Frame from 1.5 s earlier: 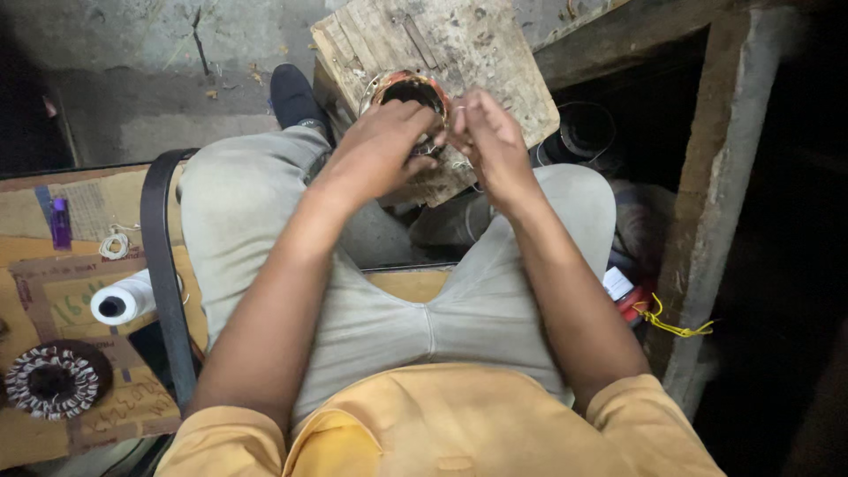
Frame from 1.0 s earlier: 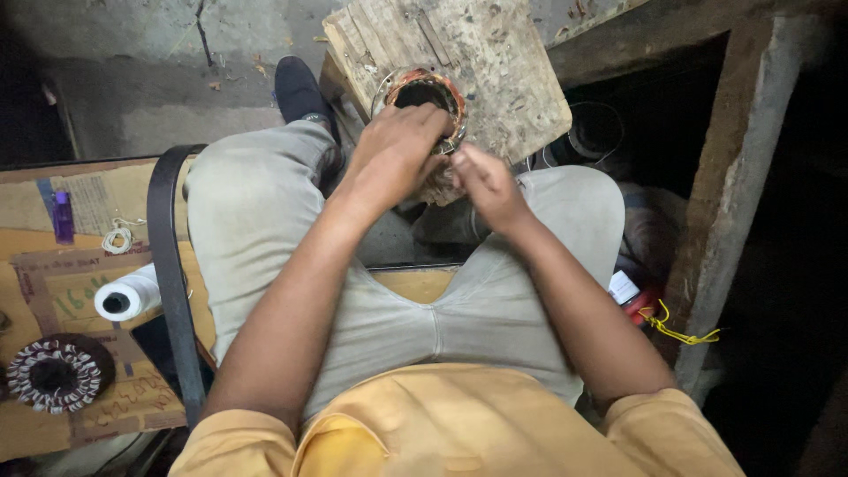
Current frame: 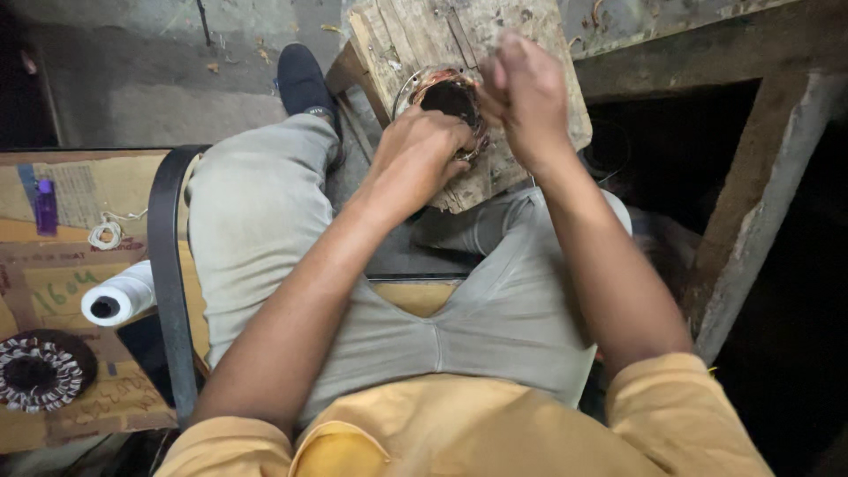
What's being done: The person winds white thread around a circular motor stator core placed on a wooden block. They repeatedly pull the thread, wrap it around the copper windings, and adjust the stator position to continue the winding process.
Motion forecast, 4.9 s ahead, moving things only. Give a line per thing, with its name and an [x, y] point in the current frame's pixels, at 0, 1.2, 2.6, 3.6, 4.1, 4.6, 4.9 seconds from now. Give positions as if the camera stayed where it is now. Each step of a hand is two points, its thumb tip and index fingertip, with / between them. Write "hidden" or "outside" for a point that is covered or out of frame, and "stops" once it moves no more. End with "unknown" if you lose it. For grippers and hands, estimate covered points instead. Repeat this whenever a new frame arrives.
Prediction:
length of white thread: [477, 119] [478, 124] [629, 182] [529, 74] [537, 73] [547, 70] [549, 67]
left hand: [465, 168]/[465, 148] [461, 176]/[455, 156] [446, 113]/[439, 93] [442, 90]/[440, 74] [444, 88]/[443, 75] [443, 81]/[430, 87] [442, 82]/[431, 87]
right hand: [515, 38]/[508, 81] [485, 22]/[485, 65] [769, 220]/[699, 258] [508, 180]/[493, 174] [492, 182]/[488, 174] [490, 176]/[497, 173] [486, 177]/[493, 160]

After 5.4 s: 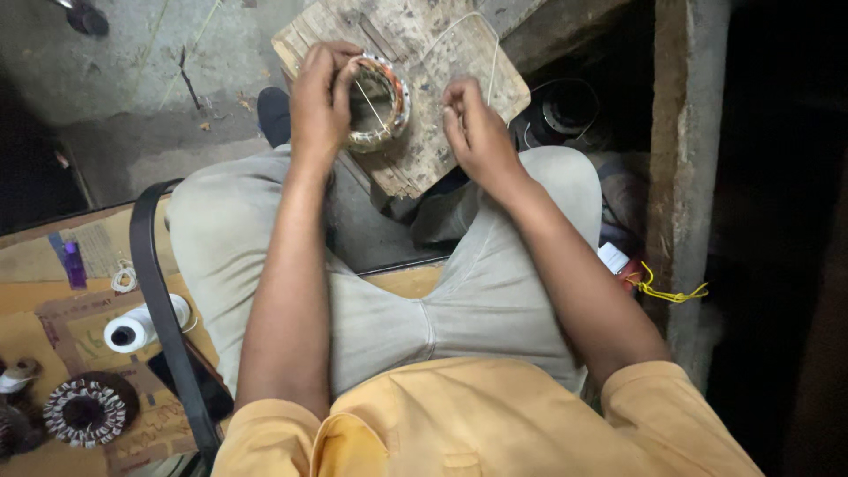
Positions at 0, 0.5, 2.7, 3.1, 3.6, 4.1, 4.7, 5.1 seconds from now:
copper-wound motor stator: [370, 102] [331, 83] [354, 84] [368, 103] [371, 104] [363, 98] [351, 96] [352, 99]
length of white thread: [453, 25] [443, 32] [471, 62] [436, 33] [435, 31] [425, 36] [409, 39] [415, 39]
left hand: [352, 66]/[345, 72] [291, 46]/[296, 58] [330, 41]/[324, 46] [359, 60]/[351, 55] [354, 74]/[344, 64] [327, 98]/[315, 94] [341, 69]/[340, 76] [344, 62]/[351, 65]
right hand: [445, 111]/[448, 94] [419, 118]/[421, 107] [396, 106]/[402, 89] [416, 134]/[424, 131] [418, 134]/[426, 110] [413, 136]/[423, 100] [383, 106]/[377, 94] [371, 96]/[380, 88]

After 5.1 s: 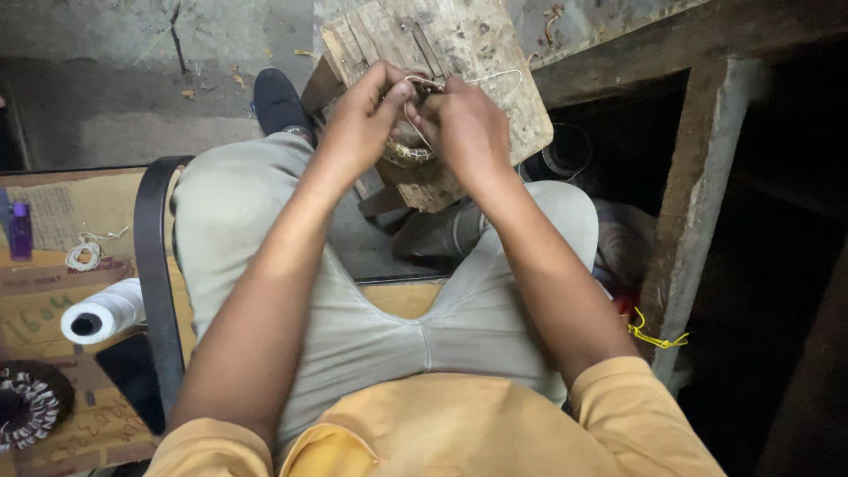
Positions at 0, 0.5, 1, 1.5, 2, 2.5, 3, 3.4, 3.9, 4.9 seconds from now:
length of white thread: [480, 78] [492, 91] [467, 183] [517, 234] [519, 222] [555, 241] [471, 183] [487, 213] [478, 214] [483, 201]
left hand: [409, 87]/[412, 90] [437, 98]/[442, 95] [461, 110]/[473, 117] [471, 115]/[481, 118] [490, 143]/[495, 138] [481, 147]/[481, 137] [473, 145]/[467, 138] [463, 161]/[450, 154] [447, 161]/[446, 158] [444, 140]/[450, 132]
right hand: [422, 121]/[431, 115] [556, 113]/[534, 129] [490, 239]/[466, 221] [662, 386]/[660, 389] [561, 248]/[590, 209] [453, 156]/[460, 145] [492, 197]/[499, 217] [567, 259]/[543, 279] [529, 253]/[523, 275] [515, 240]/[537, 234]

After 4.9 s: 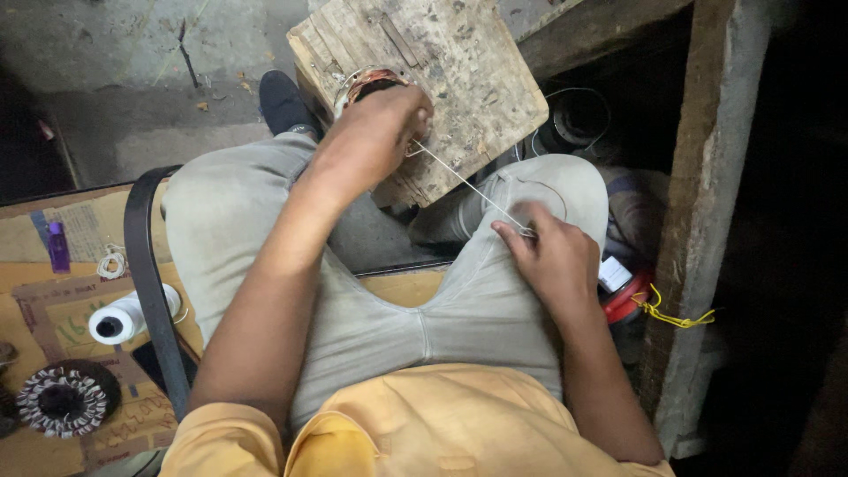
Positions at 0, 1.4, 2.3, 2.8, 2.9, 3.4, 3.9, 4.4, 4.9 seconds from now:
length of white thread: [466, 183] [427, 146] [451, 150] [428, 134] [432, 135] [433, 125] [458, 140] [424, 128] [451, 32]
left hand: [416, 122]/[421, 113] [409, 157]/[409, 126] [417, 155]/[411, 137] [415, 154]/[404, 135] [415, 137]/[404, 133] [401, 119]/[394, 125] [389, 123]/[390, 114] [383, 104]/[383, 88] [382, 84]/[373, 68]
right hand: [507, 221]/[532, 213] [435, 154]/[448, 167] [438, 115]/[447, 140] [414, 90]/[425, 112] [415, 94]/[425, 118] [467, 90]/[448, 105] [535, 166]/[515, 201] [516, 17]/[500, 49] [483, 107]/[476, 93]

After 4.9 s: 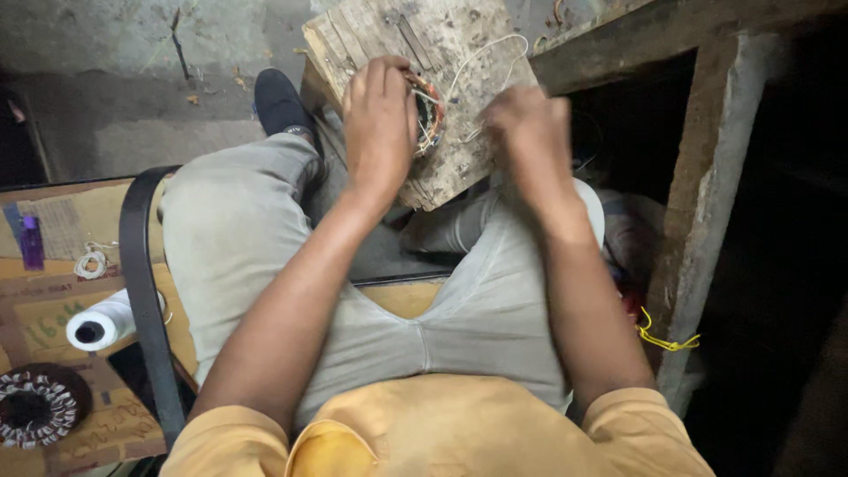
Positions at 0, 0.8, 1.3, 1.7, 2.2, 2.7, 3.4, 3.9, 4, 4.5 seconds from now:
left hand: [409, 94]/[403, 78] [416, 101]/[420, 81] [412, 92]/[418, 75] [401, 89]/[415, 74] [408, 85]/[408, 73] [417, 77]/[410, 68] [420, 75]/[412, 71] stops
right hand: [501, 124]/[495, 110] [446, 186]/[444, 178] [450, 191]/[437, 191] [447, 190]/[435, 183] [459, 145]/[458, 133] [422, 147]/[431, 126] [417, 159]/[428, 135] [420, 155]/[440, 143] [420, 153]/[438, 144] [416, 148]/[436, 140]

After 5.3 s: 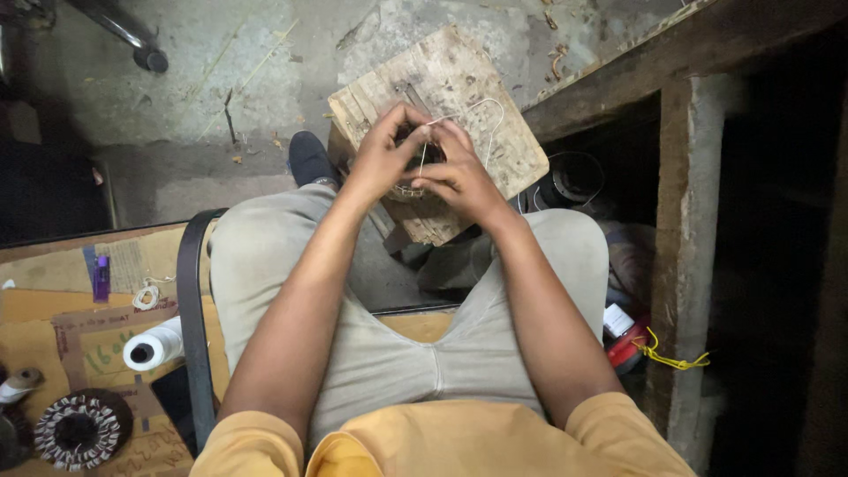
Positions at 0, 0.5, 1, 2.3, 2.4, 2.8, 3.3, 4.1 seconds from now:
length of white thread: [473, 106] [477, 108] [477, 105] [471, 109] [453, 117] [455, 127] stops
left hand: [427, 130]/[423, 127] [428, 150]/[407, 109] [429, 183]/[413, 170] [411, 159]/[402, 154] [410, 161]/[402, 152] [411, 163]/[407, 149] [410, 163]/[407, 158] [410, 170]/[408, 161]
right hand: [415, 189]/[411, 175] [421, 171]/[421, 166] [422, 160]/[426, 159] [454, 205]/[458, 196] [456, 203]/[462, 194] [443, 192]/[448, 183] [438, 186]/[445, 179] [432, 196]/[442, 185]

